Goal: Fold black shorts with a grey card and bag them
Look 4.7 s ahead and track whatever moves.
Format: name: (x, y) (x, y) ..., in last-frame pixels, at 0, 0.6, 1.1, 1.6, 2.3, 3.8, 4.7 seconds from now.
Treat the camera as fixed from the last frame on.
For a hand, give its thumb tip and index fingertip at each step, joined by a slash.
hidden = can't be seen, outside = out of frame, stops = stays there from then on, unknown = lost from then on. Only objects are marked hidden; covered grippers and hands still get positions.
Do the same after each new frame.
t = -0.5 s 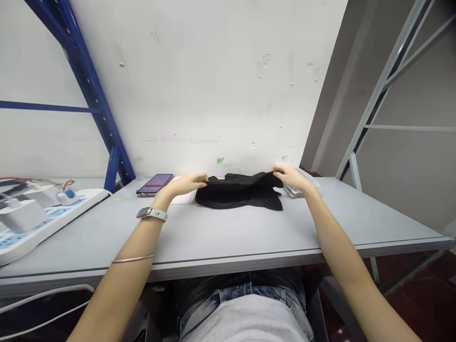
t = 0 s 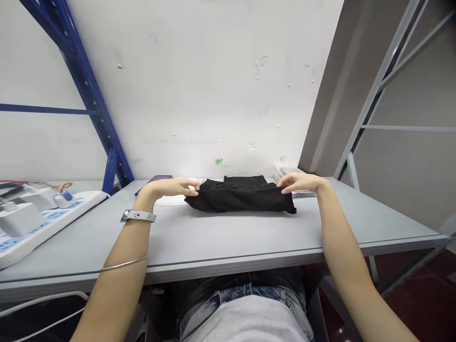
black shorts: (240, 199) (239, 193) (236, 193) (233, 194) (226, 191) (211, 184) (230, 187)
left hand: (200, 194)/(196, 196) (205, 183)/(201, 185) (214, 188)/(213, 188) (199, 191)/(206, 191) unknown
right hand: (282, 192)/(278, 192) (272, 178)/(268, 177) (247, 179)/(246, 171) (238, 194)/(237, 188) (236, 190)/(233, 184) (261, 168)/(260, 165) (257, 171)/(255, 166)

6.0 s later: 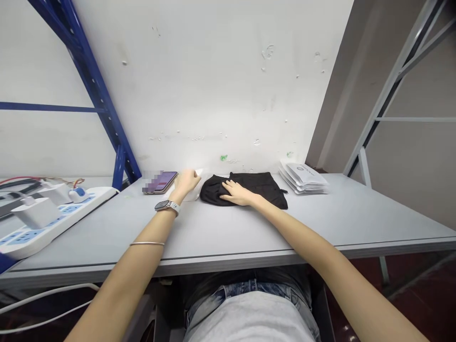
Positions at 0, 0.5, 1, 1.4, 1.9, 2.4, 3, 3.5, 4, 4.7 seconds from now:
frosted bag with grey card: (190, 186) (203, 188) (201, 188) (203, 187) (215, 182) (229, 182) (230, 181) (231, 181) (239, 183) (239, 182)
left hand: (199, 180)/(198, 182) (214, 190)/(213, 192) (218, 189)/(219, 191) (216, 181)/(217, 183) (228, 181)/(227, 183) (236, 191)/(236, 190) (235, 185)/(238, 189) (236, 185)/(236, 190) (230, 200)/(231, 194) (223, 193)/(222, 196)
right hand: (219, 197)/(222, 184) (222, 196)/(225, 183) (226, 196)/(222, 183) (227, 198)/(217, 192) (230, 190)/(226, 186) (234, 191)/(230, 186) (231, 187)/(227, 185) (234, 190)/(231, 188) unknown

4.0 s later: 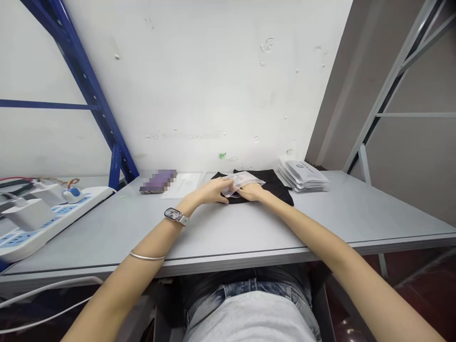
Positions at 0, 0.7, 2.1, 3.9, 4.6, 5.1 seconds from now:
black shorts: (265, 186) (265, 186) (265, 186) (265, 186) (265, 186) (243, 186)
frosted bag with grey card: (239, 181) (238, 181) (235, 190) (305, 167) stops
left hand: (230, 199)/(230, 193) (222, 191)/(221, 195) (234, 187)/(234, 181) (233, 191)/(235, 186) (236, 198)/(233, 185) (218, 197)/(227, 194)

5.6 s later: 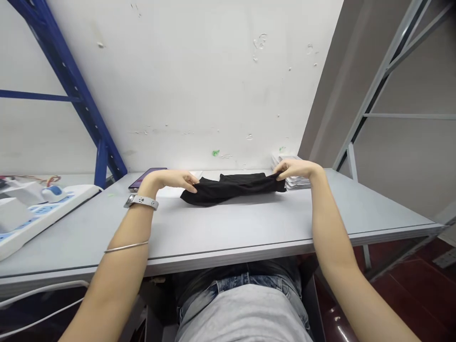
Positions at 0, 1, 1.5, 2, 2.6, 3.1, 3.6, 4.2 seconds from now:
black shorts: (235, 188) (228, 194) (227, 202) (227, 183) (228, 183) (228, 187) stops
right hand: (277, 181)/(274, 182) (258, 189)/(248, 188) (250, 203)/(229, 192) (238, 178)/(231, 184) (236, 204)/(231, 184) (238, 199)/(229, 187) (237, 191)/(234, 185) (235, 175)/(238, 181)

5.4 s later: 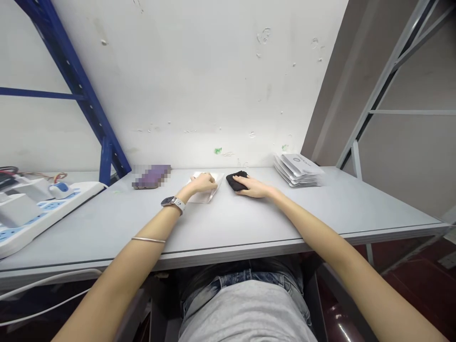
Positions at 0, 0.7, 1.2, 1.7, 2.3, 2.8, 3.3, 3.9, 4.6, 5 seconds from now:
frosted bag with grey card: (203, 187) (206, 186) (209, 185) (210, 184) (217, 181) (227, 185) (232, 183) (227, 178) stops
right hand: (236, 192)/(230, 177) (229, 199)/(222, 188) (229, 190)/(224, 190) (230, 190)/(224, 187) (226, 187)/(222, 187) (227, 191)/(223, 187) (230, 191)/(227, 190) (230, 186)/(225, 183) (231, 190)/(229, 189) (232, 183)/(232, 189)

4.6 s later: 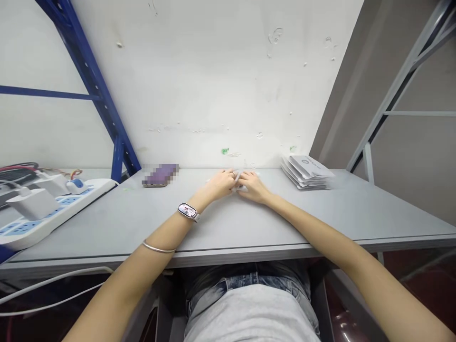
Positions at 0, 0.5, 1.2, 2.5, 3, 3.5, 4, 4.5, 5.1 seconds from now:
frosted bag with grey card: (236, 181) (237, 179) (236, 188) (243, 193) (304, 145) (308, 160) (308, 159) (303, 162) (303, 162)
left hand: (231, 186)/(232, 190) (231, 187)/(228, 191) (212, 183)/(218, 179) (233, 179)/(227, 173) (228, 180)/(224, 178) stops
right hand: (239, 190)/(236, 189) (239, 184)/(239, 189) (254, 186)/(252, 183) (247, 188)/(252, 183) (321, 147)/(321, 146) (322, 161)/(328, 159) (321, 158)/(320, 153) (300, 161)/(302, 155) (291, 162)/(294, 157)

